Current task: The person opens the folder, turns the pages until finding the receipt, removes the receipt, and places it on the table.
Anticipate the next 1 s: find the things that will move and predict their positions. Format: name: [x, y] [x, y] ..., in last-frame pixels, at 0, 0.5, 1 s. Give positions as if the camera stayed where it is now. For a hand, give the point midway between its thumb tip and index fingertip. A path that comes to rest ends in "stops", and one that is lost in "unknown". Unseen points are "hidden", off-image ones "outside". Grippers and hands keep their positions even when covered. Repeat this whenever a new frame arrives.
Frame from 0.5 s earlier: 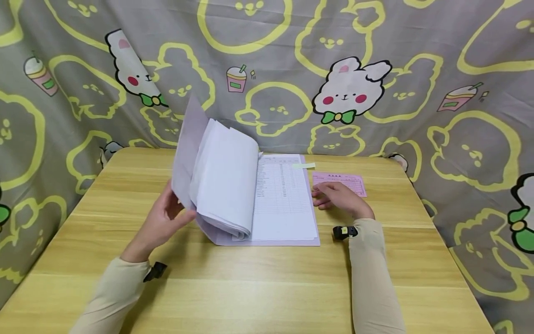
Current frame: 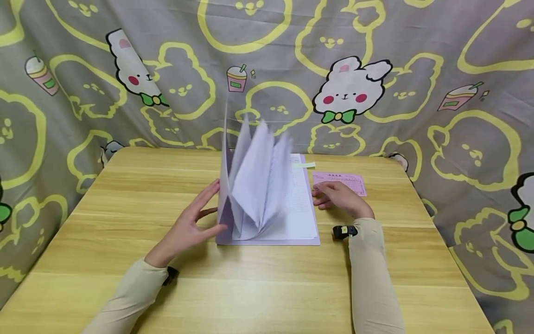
lavender document folder: [260, 187] [268, 187] [269, 193]
left hand: [222, 208] [234, 226] [234, 237]

